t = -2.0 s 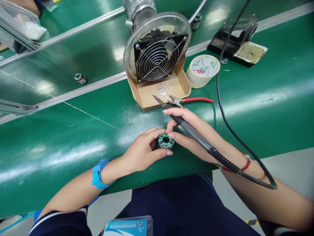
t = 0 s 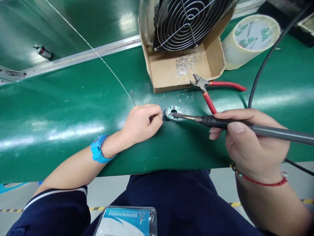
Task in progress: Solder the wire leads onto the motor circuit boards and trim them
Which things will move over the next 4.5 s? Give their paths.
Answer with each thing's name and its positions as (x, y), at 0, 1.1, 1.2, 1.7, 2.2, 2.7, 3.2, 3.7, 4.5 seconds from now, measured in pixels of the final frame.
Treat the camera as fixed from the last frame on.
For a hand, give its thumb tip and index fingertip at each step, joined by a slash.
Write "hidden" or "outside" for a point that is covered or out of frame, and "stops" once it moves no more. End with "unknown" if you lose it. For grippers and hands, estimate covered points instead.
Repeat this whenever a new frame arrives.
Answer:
soldering iron: (235, 127) (265, 89) (267, 87) (230, 107) (231, 109) (242, 91) (264, 83) (253, 85) (262, 101)
red-handled wire cutters: (211, 90) (211, 90) (211, 90) (201, 118) (199, 121) (209, 91) stops
motor with round green circuit board: (172, 113) (171, 114) (172, 114) (170, 116) (169, 118) (167, 115) (102, 29) (85, 22) outside
motor with round green circuit board: outside outside outside outside outside outside outside (107, 5) (146, 105)
thin solder wire: (105, 64) (101, 80) stops
left hand: (156, 115)/(156, 124) (169, 121)/(174, 102) (170, 121)/(176, 105) (174, 125)/(173, 111) (172, 125)/(171, 111) (173, 121)/(169, 107) (113, 41)/(108, 32) (103, 5)/outside (149, 113)/(152, 100)

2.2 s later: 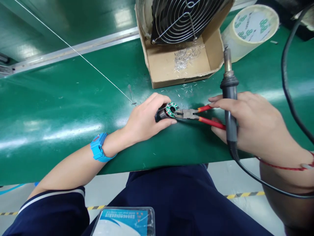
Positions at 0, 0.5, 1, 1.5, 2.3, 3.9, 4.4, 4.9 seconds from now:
soldering iron: (230, 102) (241, 83) (263, 75) (251, 78) (261, 93) (182, 108) (205, 116) (240, 128)
red-handled wire cutters: (198, 115) (209, 85) stops
motor with round green circuit board: (169, 111) (169, 105) (96, 17) (76, 7) outside stops
motor with round green circuit board: hidden outside outside outside (145, 98) (174, 108) stops
thin solder wire: (98, 71) (98, 71) (98, 71) (98, 71) (98, 71) (80, 68) (96, 58) (98, 69)
left hand: (171, 120)/(170, 106) (172, 116)/(169, 101) (109, 33)/(102, 23) outside (147, 108)/(150, 95) (159, 108)/(161, 100) (155, 115)/(165, 111) (161, 114)/(171, 105)
right hand: (207, 122)/(208, 104) (209, 97)/(222, 80) (242, 72)/(255, 43) (233, 77)/(238, 52) (232, 85)/(235, 65) (176, 114)/(166, 95) unknown

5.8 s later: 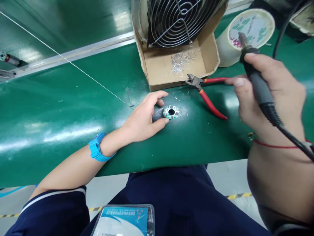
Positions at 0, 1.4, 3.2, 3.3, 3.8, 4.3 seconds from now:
soldering iron: (259, 82) (230, 79) (253, 76) (259, 78) (276, 92) (236, 102)
red-handled wire cutters: (206, 88) (207, 81) (228, 67) stops
motor with round green circuit board: (169, 113) (152, 84) (59, 16) stops
motor with round green circuit board: hidden hidden (137, 23) (125, 36) (141, 103) (174, 121)
left hand: (164, 120)/(169, 97) (159, 97)/(153, 74) (143, 12)/(139, 6) (133, 35)/(129, 25) (147, 111)/(146, 96) (195, 133)/(188, 115)
right hand: (239, 84)/(244, 61) (196, 98)/(210, 77) (239, 80)/(239, 70) (242, 79)/(242, 68) (235, 96)/(262, 58) (197, 107)/(199, 73)

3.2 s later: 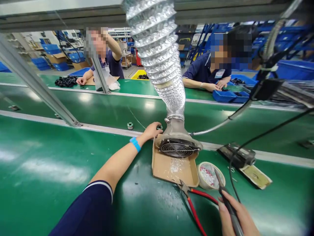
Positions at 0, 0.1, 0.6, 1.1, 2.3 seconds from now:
soldering iron: (229, 206) (231, 212) (229, 235) (201, 229) (194, 230)
motor with round green circuit board: (159, 128) (151, 133) (146, 185) (171, 221) (170, 227)
left hand: (163, 129)/(162, 125) (155, 136)/(155, 131) (148, 194)/(151, 180) outside/(177, 220) outside/(175, 224)
right hand: (219, 204)/(220, 193) (218, 206)/(220, 195) (210, 221)/(215, 202) (180, 217)/(182, 193) (176, 217)/(174, 197)

